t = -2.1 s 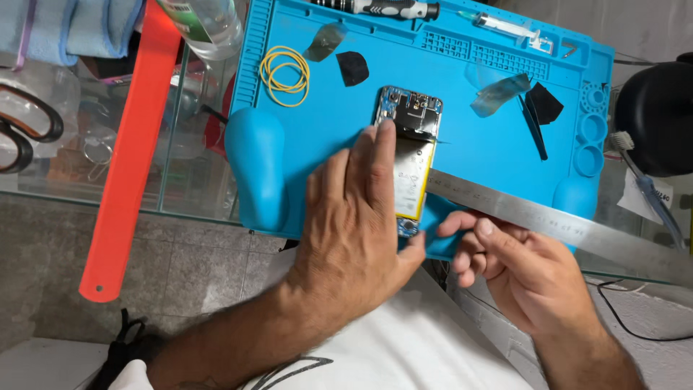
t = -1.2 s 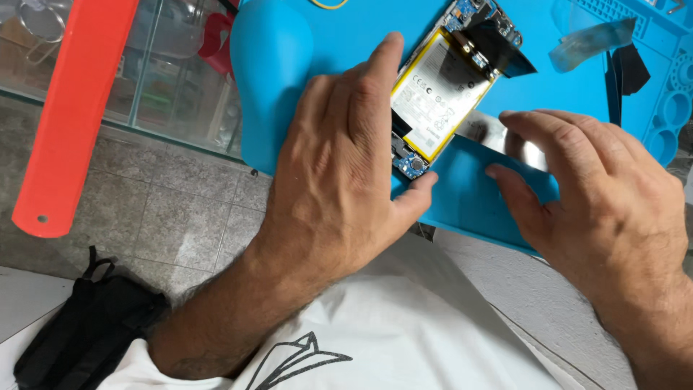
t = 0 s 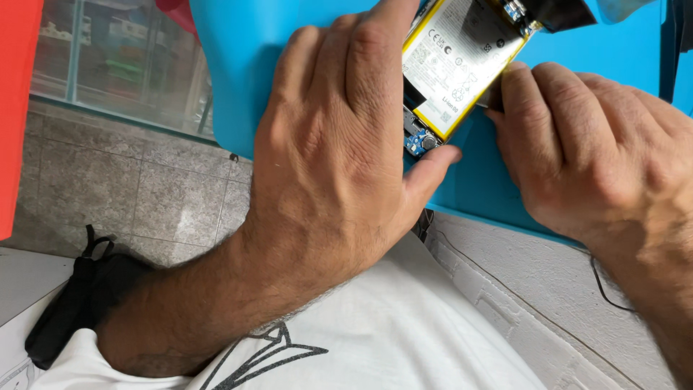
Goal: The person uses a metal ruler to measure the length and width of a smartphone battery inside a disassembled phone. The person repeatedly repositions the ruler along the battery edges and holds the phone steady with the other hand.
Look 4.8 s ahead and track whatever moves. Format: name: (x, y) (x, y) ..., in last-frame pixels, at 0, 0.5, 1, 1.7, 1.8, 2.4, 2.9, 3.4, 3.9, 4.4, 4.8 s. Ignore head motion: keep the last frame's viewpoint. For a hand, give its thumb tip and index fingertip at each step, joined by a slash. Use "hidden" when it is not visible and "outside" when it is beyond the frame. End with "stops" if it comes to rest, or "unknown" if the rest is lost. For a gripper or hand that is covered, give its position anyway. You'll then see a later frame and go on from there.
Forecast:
disassembled smartphone with battery: (466, 46) (463, 55) (463, 54) (464, 48) (464, 49) (470, 49) (490, 65) (487, 55) (493, 47) stops
steel ruler: (491, 97) (495, 96) (496, 96) (497, 92) (498, 91) (504, 94) (653, 208) (654, 195) (641, 231) (640, 240) (639, 244)
left hand: (463, 153)/outside (465, 154)/(396, 27) (465, 156)/(399, 30) (462, 152)/(393, 13) (462, 151)/(394, 15) (464, 151)/(403, 0) (476, 172)/(423, 25) (468, 171)/(424, 26) (470, 168)/(430, 11) (471, 165)/(428, 14) (471, 166)/(431, 19)
right hand: (484, 114)/(513, 72) (484, 114)/(523, 69) (495, 103)/(525, 70) (493, 109)/(526, 69) (497, 104)/(524, 71) (499, 103)/(535, 85) (516, 122)/(534, 158) (516, 143)/(522, 159) (502, 142)/(500, 147) (497, 142)/(495, 145) (498, 145)/(490, 139)

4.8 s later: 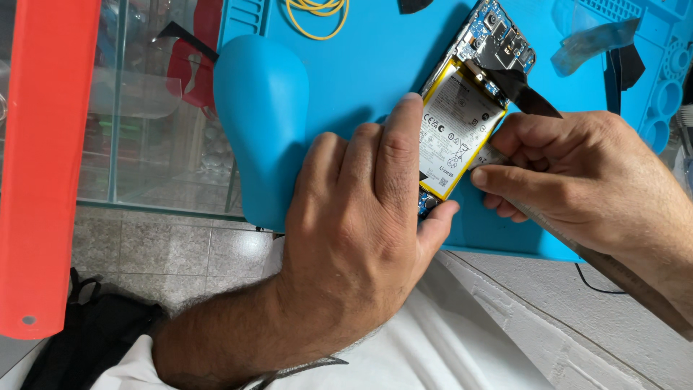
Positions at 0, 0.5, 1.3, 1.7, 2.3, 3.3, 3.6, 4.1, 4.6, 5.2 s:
disassembled smartphone with battery: (463, 110) (463, 112) (447, 113) (445, 111) (446, 110) (440, 134) (455, 138) stops
steel ruler: (596, 257) (593, 258) (512, 166) (487, 155) (505, 166) (569, 130) stops
left hand: (454, 202)/(411, 102) (453, 198)/(414, 107) (445, 204)/(400, 120) (440, 199)/(404, 116) (439, 198)/(413, 120) (468, 254)/(411, 149) (436, 233)/(434, 190) (425, 185)/(411, 194) (419, 185)/(382, 183) (478, 206)/(398, 237)
right hand: (475, 179)/(467, 173) (474, 178)/(467, 171) (483, 194)/(534, 160) (493, 188)/(533, 181) (505, 205)/(544, 175) (586, 252)/(590, 240) (555, 225)/(562, 217) (594, 243)/(576, 233) (575, 250)/(568, 257) (575, 259)/(571, 260)

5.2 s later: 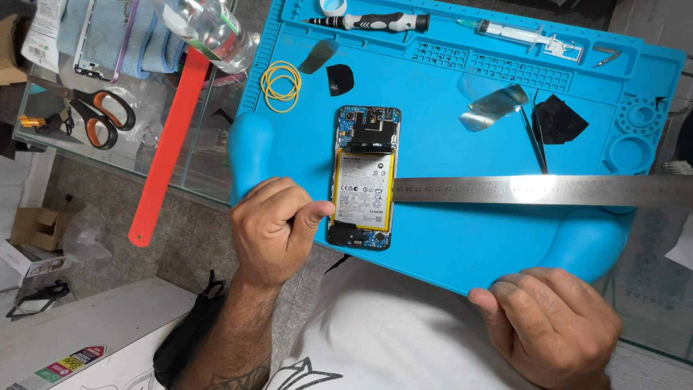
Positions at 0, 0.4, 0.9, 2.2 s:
left hand: (328, 207)/(298, 227) (363, 164)/(353, 128) (367, 125)/(345, 102) (355, 147)/(333, 110)
right hand: (474, 291)/(495, 301) (473, 289)/(494, 297) (471, 263)/(483, 282) (460, 243)/(475, 243)

